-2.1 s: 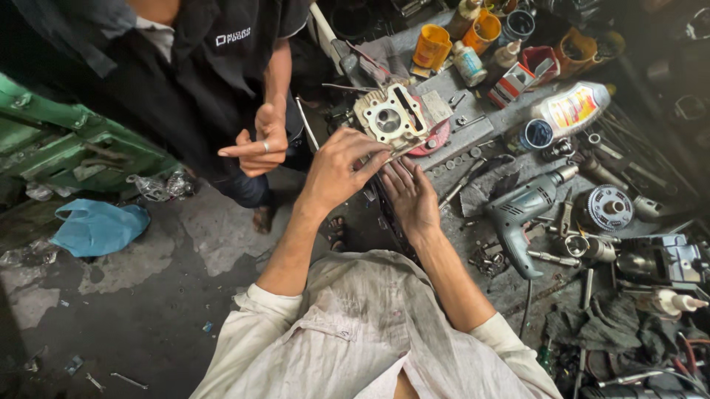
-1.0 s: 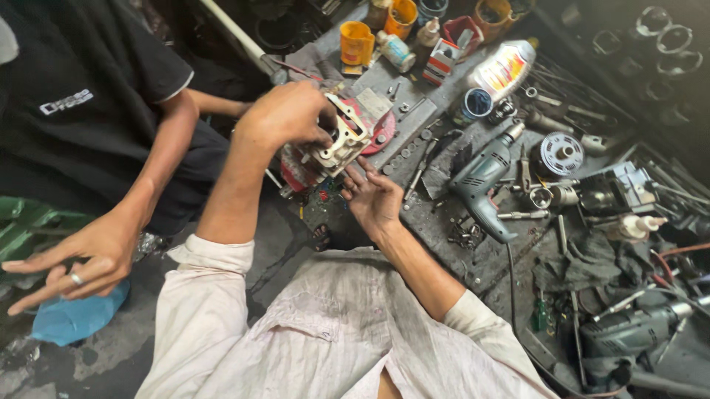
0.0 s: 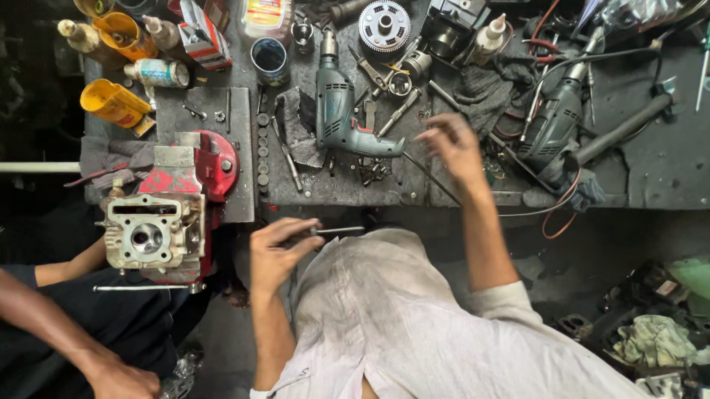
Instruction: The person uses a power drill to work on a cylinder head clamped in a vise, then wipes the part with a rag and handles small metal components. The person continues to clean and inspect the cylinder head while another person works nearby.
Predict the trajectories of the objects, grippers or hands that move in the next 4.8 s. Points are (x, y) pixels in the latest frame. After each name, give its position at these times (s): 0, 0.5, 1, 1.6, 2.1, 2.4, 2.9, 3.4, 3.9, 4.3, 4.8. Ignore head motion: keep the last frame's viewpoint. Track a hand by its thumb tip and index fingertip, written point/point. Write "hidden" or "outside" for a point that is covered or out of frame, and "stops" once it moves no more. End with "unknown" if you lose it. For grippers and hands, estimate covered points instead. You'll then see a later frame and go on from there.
metal engine valve: (336, 231) (378, 221) (424, 268) (384, 289) (386, 330) (385, 347) (382, 380) (358, 319) hidden hidden hidden
gray knitted rag: (483, 100) (486, 100) (422, 238) (365, 297) (358, 340) (366, 363) (372, 334) (361, 309) (344, 316) (347, 230) (338, 165)
left hand: (321, 242)/(313, 220) (364, 233)/(358, 214) (402, 279)/(390, 256) (379, 305)/(360, 293) (378, 349)/(365, 335) (377, 343)/(360, 329) (380, 392)/(365, 376) (357, 336)/(337, 330) (355, 308)/(314, 298) (364, 287)/(355, 283) (331, 324)/(299, 323)
right hand: (431, 131)/(431, 121) (523, 96)/(517, 95) (472, 234)/(445, 202) (331, 277)/(317, 265) (332, 309)/(324, 300) (331, 326)/(326, 316) (324, 300)/(305, 291) (343, 300)/(326, 302) (333, 285)/(320, 286) (336, 126)/(313, 139) (327, 138)/(303, 146)

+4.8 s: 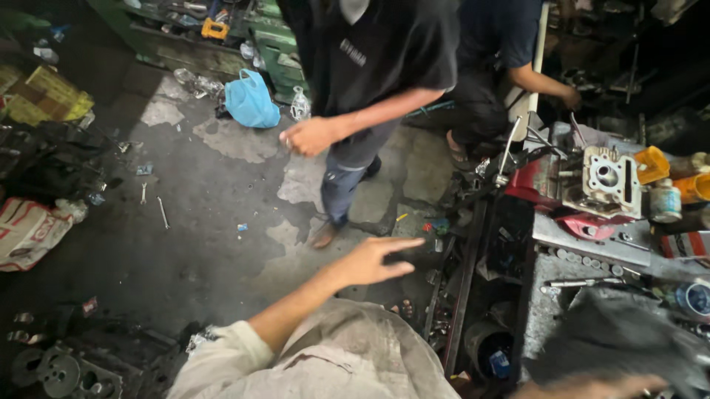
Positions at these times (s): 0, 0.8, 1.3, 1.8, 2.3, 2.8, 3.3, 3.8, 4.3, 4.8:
metal engine valve: hidden hidden (466, 319) (426, 294) (400, 271) (438, 272) (520, 322) (567, 275) (608, 233) (646, 196)
gray knitted rag: (610, 338) (528, 367) (468, 332) (467, 315) (419, 326) (416, 335) (482, 314) (511, 346) (503, 326) (507, 323)
left hand: (408, 271)/(418, 243) (428, 285)/(435, 278) (449, 333)/(447, 324) (375, 322)/(393, 322) (374, 300)/(369, 291) (416, 305)/(422, 303) (464, 332)/(501, 351) (647, 222)/(659, 208) (613, 210)/(631, 204) (519, 267)/(513, 273)
right hand: (621, 332)/(606, 304) (561, 380)/(569, 370) (451, 317)/(464, 321) (514, 335)/(506, 309) (411, 308)/(408, 298) (392, 316)/(394, 301) (482, 319)/(480, 306) (566, 386)/(547, 342) (512, 353)/(520, 344) (502, 396)/(512, 394)

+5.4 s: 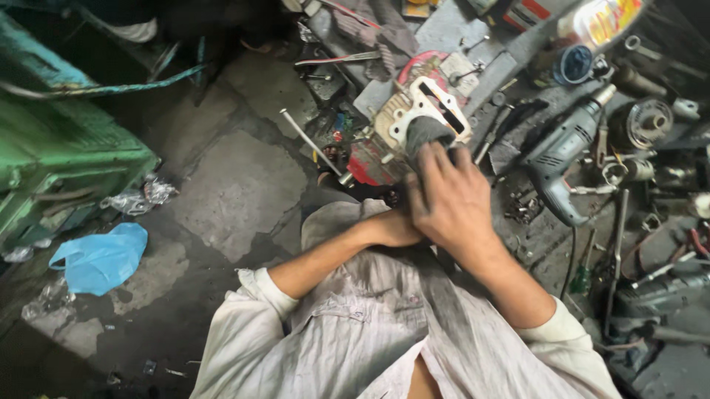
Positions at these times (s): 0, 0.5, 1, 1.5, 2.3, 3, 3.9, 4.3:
gray knitted rag: (425, 150) (446, 180) (453, 199) (452, 209) (433, 232) (423, 234) (433, 198) (460, 213)
left hand: (433, 232)/(438, 222) (427, 221)/(424, 222) (432, 217)/(437, 211) (433, 220)/(445, 214) (418, 233)/(436, 220) (407, 253)/(406, 228) (454, 274)/(468, 255) (449, 273)/(474, 255)
right hand: (420, 180)/(430, 149) (460, 140)/(457, 123) (480, 157)/(462, 119) (480, 161)/(446, 135) (428, 164)/(431, 142) (439, 266)/(448, 239) (442, 197)/(429, 158) (468, 231)/(445, 175)

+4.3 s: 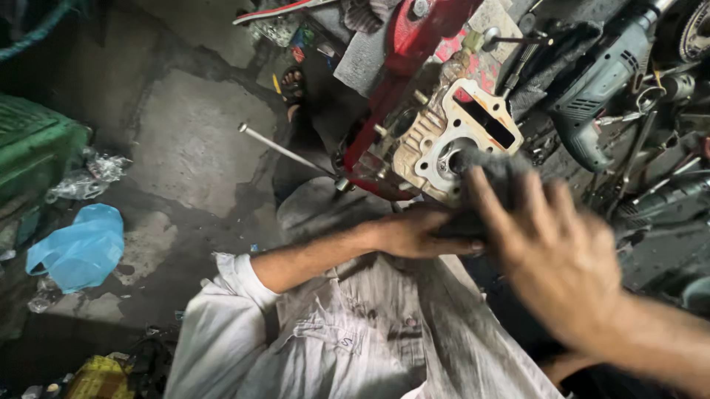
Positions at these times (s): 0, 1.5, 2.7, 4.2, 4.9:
gray knitted rag: (483, 194) (515, 213) (486, 241) (452, 170) (458, 218)
left hand: (472, 255)/(492, 223) (390, 254)/(401, 212) (473, 224)/(481, 217) (455, 219)/(458, 193) (456, 223)/(461, 195)
right hand: (499, 227)/(471, 166) (496, 267)/(500, 223) (495, 252)/(501, 232) (465, 174)/(462, 146) (478, 193)/(475, 175)

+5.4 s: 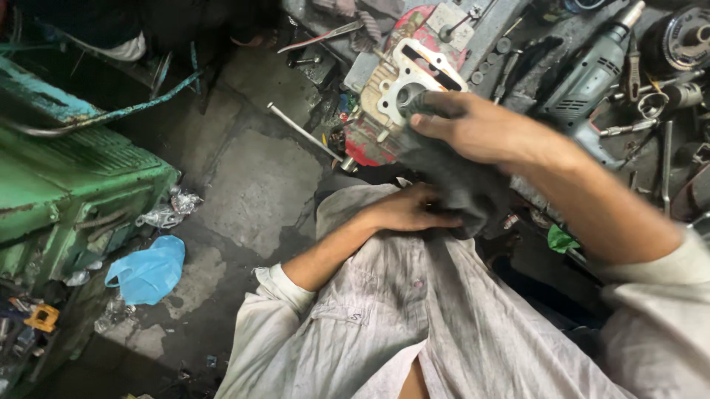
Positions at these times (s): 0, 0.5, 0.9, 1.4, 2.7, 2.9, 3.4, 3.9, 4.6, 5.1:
gray knitted rag: (455, 177) (407, 154) (450, 187) (421, 168) (521, 86) stops
black and gray cloth: (530, 75) (530, 75) (530, 75) (512, 65) (440, 128) (430, 117) (430, 117) (461, 212) (397, 190) (450, 183)
left hand: (454, 224)/(456, 205) (446, 212)/(463, 191) (410, 175)/(426, 172) (396, 149)/(425, 153) (448, 194)/(455, 188) (448, 189)/(456, 185) (453, 181)/(462, 169) (414, 214)/(430, 186) (424, 218)/(424, 187) (465, 223)/(468, 198)
right hand: (420, 126)/(419, 107) (408, 162)/(409, 132) (493, 200)/(494, 196) (525, 55)/(537, 55) (451, 159)/(449, 142) (436, 143)/(434, 123) (459, 152)/(442, 123) (454, 237)/(453, 211) (427, 240)/(428, 214) (449, 196)/(454, 178)

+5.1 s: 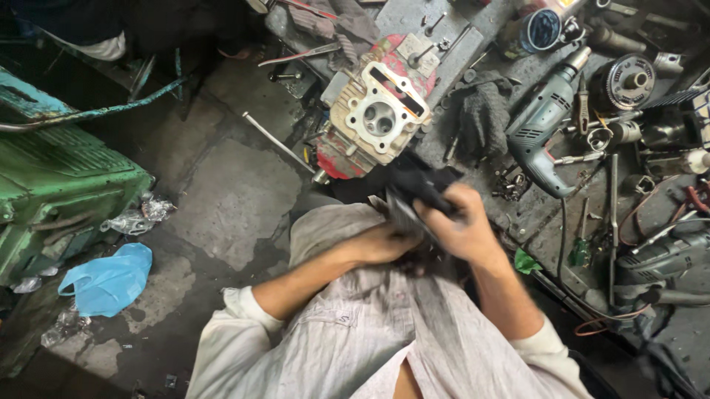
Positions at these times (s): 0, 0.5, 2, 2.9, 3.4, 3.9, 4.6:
black and gray cloth: (419, 199) (413, 133) (383, 132) (417, 248) (457, 240) (409, 148) (426, 226)
left hand: (432, 239)/(436, 215) (439, 227)/(453, 220) (390, 228)/(402, 228) (415, 251)/(419, 223) (396, 246)/(394, 216) (421, 243)/(425, 228) (407, 238)/(410, 225)
right hand: (417, 212)/(422, 195) (445, 159)/(421, 148) (428, 154)/(417, 140) (421, 282)/(407, 250) (482, 261)/(483, 235) (417, 179)/(428, 174) (418, 204)/(428, 186)

